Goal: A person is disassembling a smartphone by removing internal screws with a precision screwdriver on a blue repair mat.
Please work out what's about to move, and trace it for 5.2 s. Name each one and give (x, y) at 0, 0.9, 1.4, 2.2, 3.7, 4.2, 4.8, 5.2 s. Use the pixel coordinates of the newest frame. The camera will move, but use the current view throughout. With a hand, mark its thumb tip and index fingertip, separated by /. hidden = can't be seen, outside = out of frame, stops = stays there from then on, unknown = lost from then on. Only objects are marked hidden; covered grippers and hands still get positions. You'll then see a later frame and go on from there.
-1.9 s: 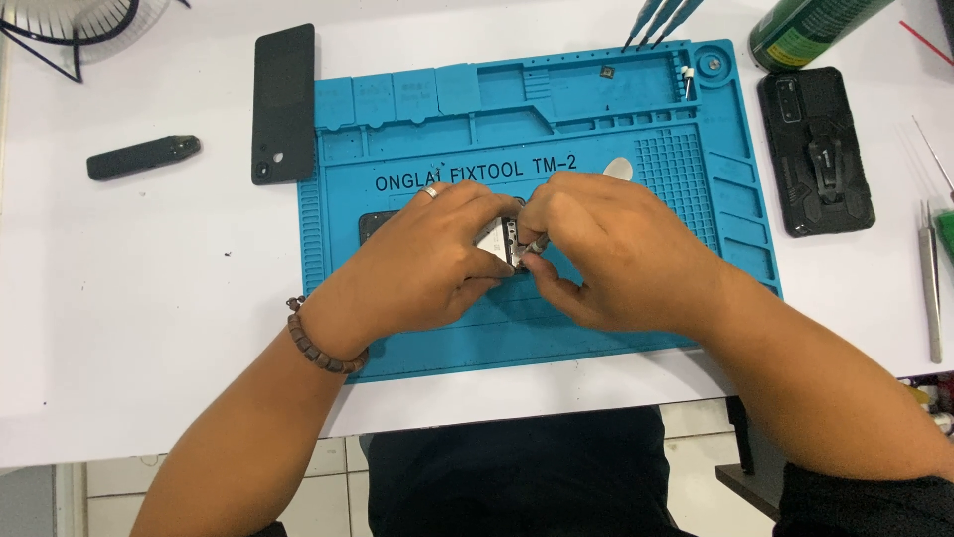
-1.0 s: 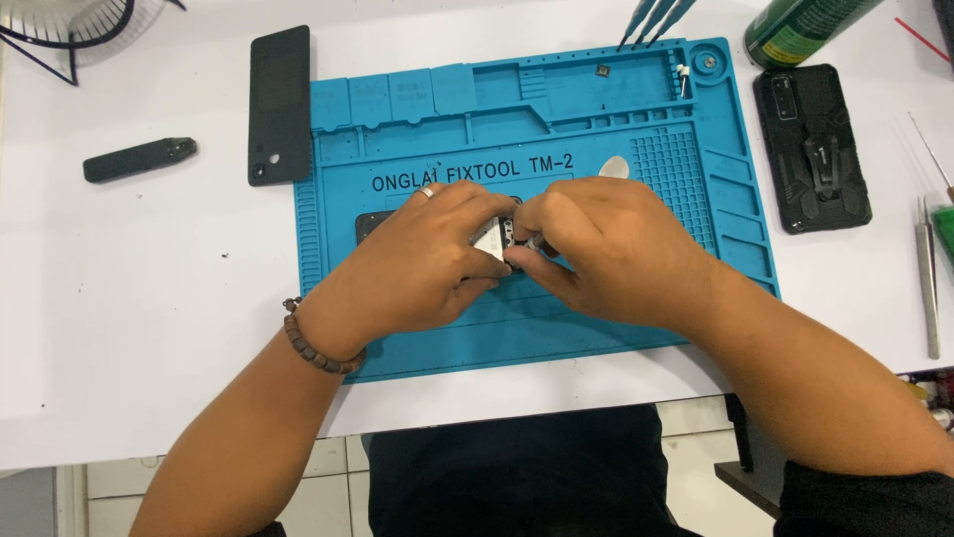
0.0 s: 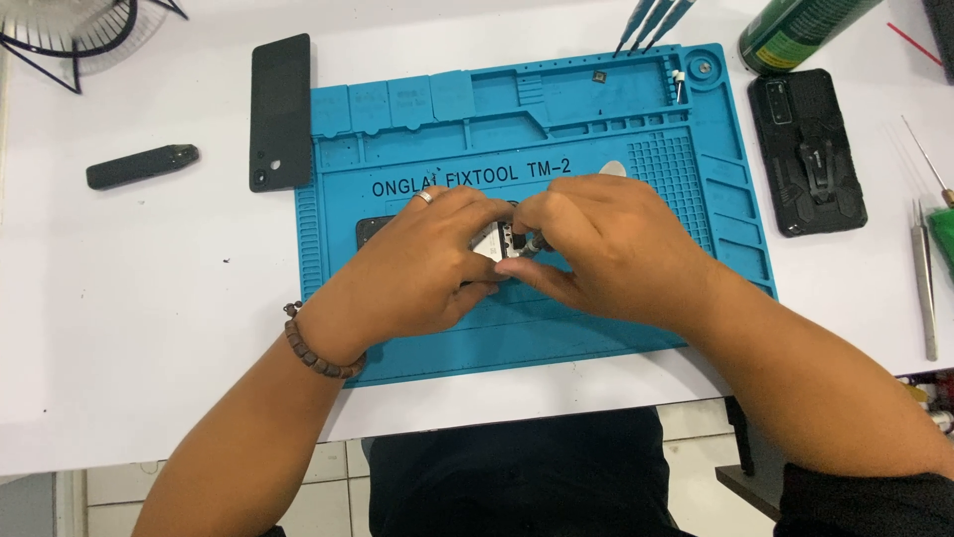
opened black smartphone with white battery: (443, 248) (442, 247) (442, 247) (443, 248) (447, 248) (457, 264) (446, 281) (444, 283)
gray precision screwdriver: (537, 243) (531, 248) (535, 245) (541, 239) (580, 176) (583, 175) (590, 169) (591, 172)
left hand: (507, 285)/(492, 284) (504, 287)/(504, 282) (504, 289)/(502, 270) (506, 285)/(512, 260) (488, 296)/(501, 211) (508, 300)/(508, 203) (405, 251)/(503, 233) (414, 273)/(506, 259)
right hand: (499, 269)/(530, 227) (523, 272)/(523, 239) (506, 269)/(523, 231) (519, 255)/(537, 231) (557, 179)/(588, 157) (560, 175)/(592, 152) (566, 170)/(601, 141) (564, 171)/(597, 143)

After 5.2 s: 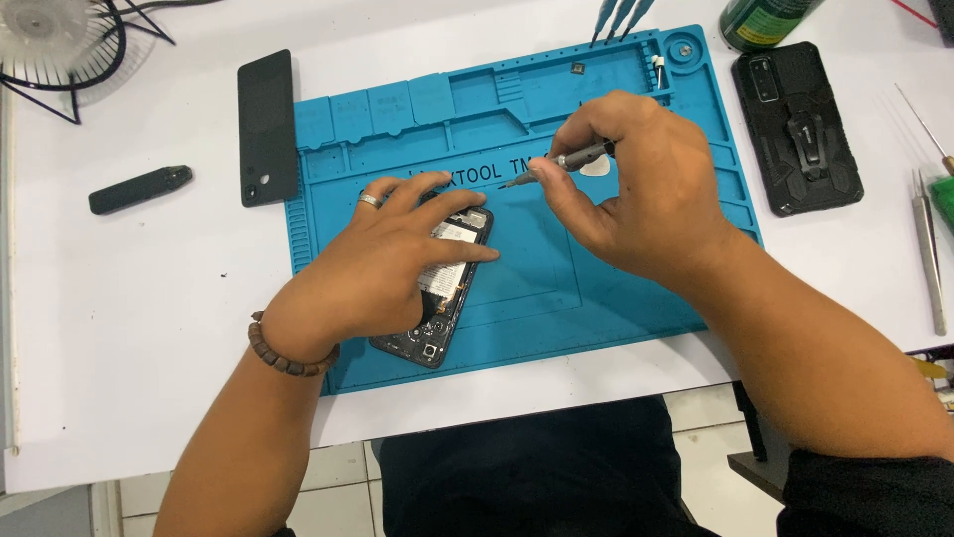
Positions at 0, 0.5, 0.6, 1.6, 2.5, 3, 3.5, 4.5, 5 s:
opened black smartphone with white battery: (432, 283) (417, 278) (419, 279) (427, 287) (452, 256) (458, 256) stops
gray precision screwdriver: (563, 164) (562, 164) (563, 161) (561, 162) (553, 165) (530, 173) (521, 174) (503, 181) (488, 189)
left hand: (402, 275)/(493, 257) (393, 289)/(454, 224) (364, 268)/(441, 229) (389, 313)/(422, 231) (467, 313)/(457, 224) (482, 300)/(468, 221) (486, 299)/(466, 225) (486, 298)/(463, 238) (487, 296)/(473, 228)
right hand: (537, 165)/(566, 135) (536, 165)/(566, 135) (538, 163)/(567, 138) (532, 164)/(557, 137) (537, 158)/(548, 118) (512, 177)/(523, 119) (505, 179)/(512, 125) (495, 193)/(498, 155) (493, 202)/(489, 175)

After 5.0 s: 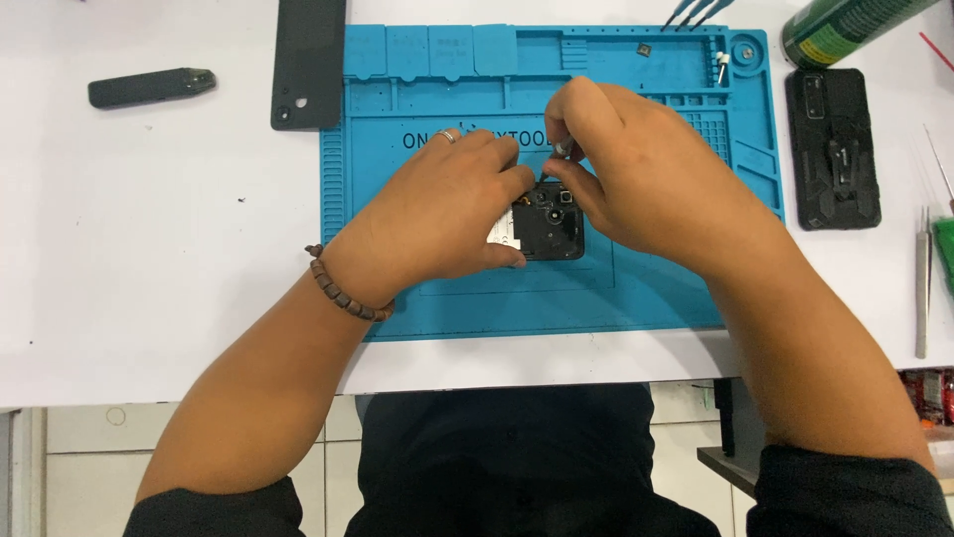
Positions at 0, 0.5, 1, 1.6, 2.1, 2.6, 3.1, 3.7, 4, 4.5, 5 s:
gray precision screwdriver: (560, 152) (578, 146) stops
left hand: (522, 264)/(519, 193) (518, 264)/(528, 196) (520, 265)/(519, 200) (520, 264)/(518, 202) (519, 264)/(519, 200) (520, 266)/(518, 204) (521, 265)/(507, 211) (519, 265)/(514, 207) (518, 266)/(510, 205) (520, 264)/(512, 196) (520, 233)/(513, 180)
right hand: (560, 167)/(569, 137) (542, 141)/(589, 117) (535, 162)/(583, 126) (539, 151)/(583, 128) (537, 151)/(584, 122) (534, 161)/(582, 117) (544, 172)/(576, 128) (536, 167)/(583, 118) (571, 171)/(573, 134) (570, 167)/(575, 133) (563, 166)/(579, 132)

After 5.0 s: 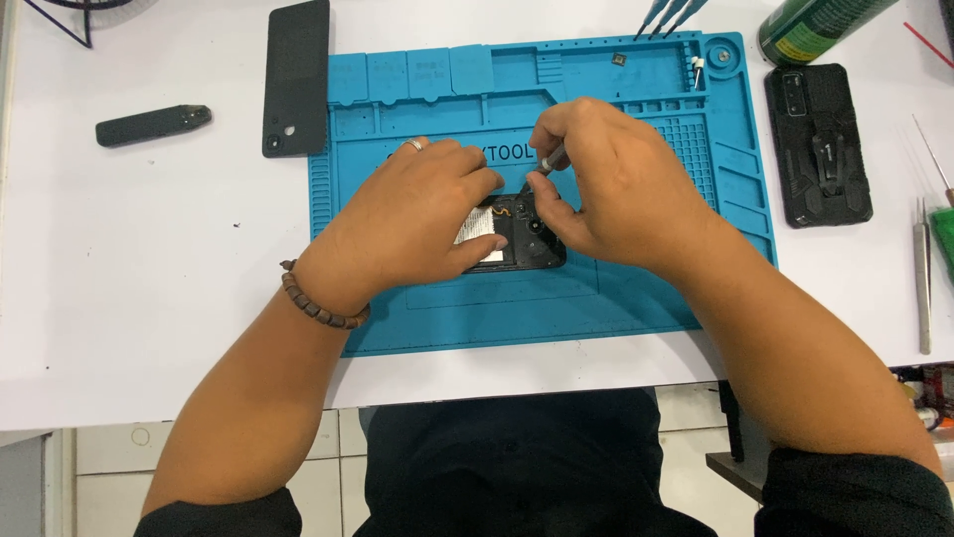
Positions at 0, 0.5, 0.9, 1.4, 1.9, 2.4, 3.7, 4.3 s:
gray precision screwdriver: (549, 163) (560, 154) (576, 139) (581, 135) (585, 131) (577, 140) (575, 146) (573, 151)
left hand: (501, 245)/(492, 194) (510, 211)/(507, 195) (515, 200)/(510, 203) (512, 198)/(500, 199) (427, 128)/(427, 131) (429, 148)/(452, 129) (521, 285)/(532, 204) (520, 283)/(534, 205)
right hand: (535, 179)/(545, 146) (549, 167)/(558, 129) (563, 145)/(572, 108) (569, 144)/(574, 102) (570, 138)/(580, 101) (560, 147)/(570, 111) (559, 148)/(567, 116) (543, 156)/(566, 124)

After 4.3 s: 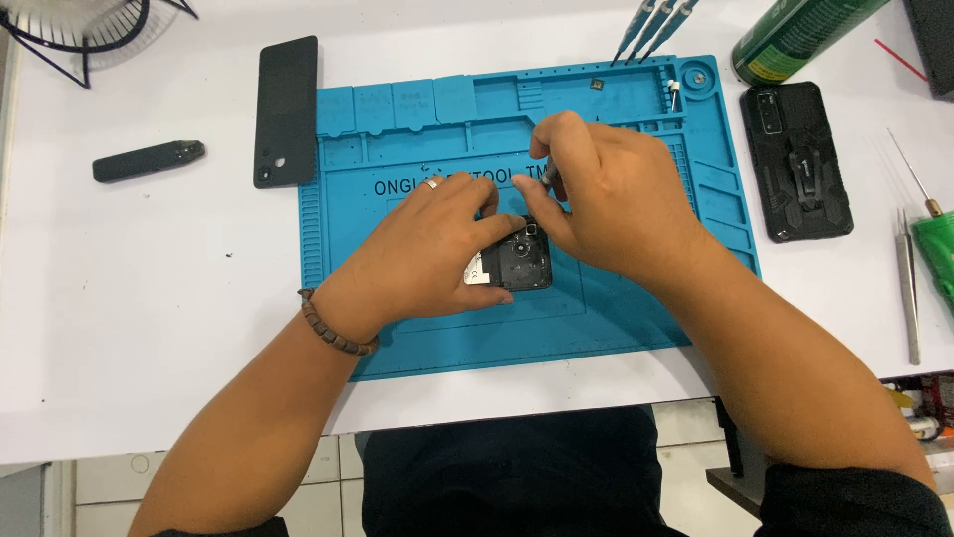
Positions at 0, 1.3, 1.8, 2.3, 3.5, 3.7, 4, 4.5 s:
right hand: (522, 180)/(542, 150) (528, 184)/(545, 156) (517, 187)/(550, 153) (517, 203)/(544, 152) (511, 190)/(547, 151) (546, 199)/(536, 169) (509, 190)/(547, 153) (509, 193)/(543, 154)

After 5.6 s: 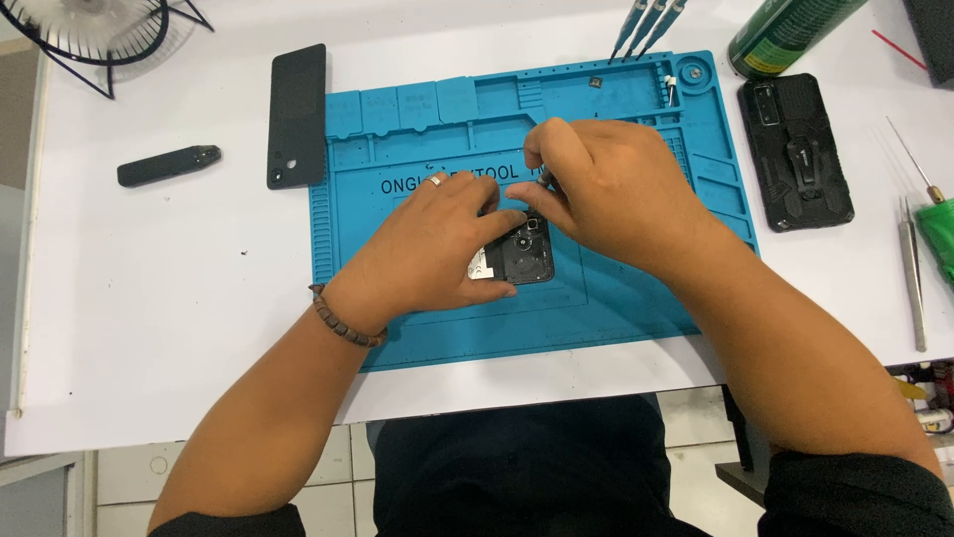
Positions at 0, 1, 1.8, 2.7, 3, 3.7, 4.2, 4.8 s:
gray precision screwdriver: (546, 176) (542, 182) (539, 182) (544, 176) (558, 156) (565, 137) (567, 137) (559, 163)
left hand: (511, 296)/(519, 223) (512, 295)/(525, 214) (511, 297)/(521, 220) (512, 298)/(510, 223) (514, 231)/(500, 192) (422, 166)/(425, 172) (439, 158)/(440, 161) (506, 292)/(514, 212)
right hand: (512, 192)/(540, 154) (510, 200)/(539, 158) (546, 203)/(534, 176) (540, 194)/(537, 160) (539, 168)/(564, 122) (544, 144)/(567, 117) (546, 145)/(566, 115) (546, 168)/(550, 136)

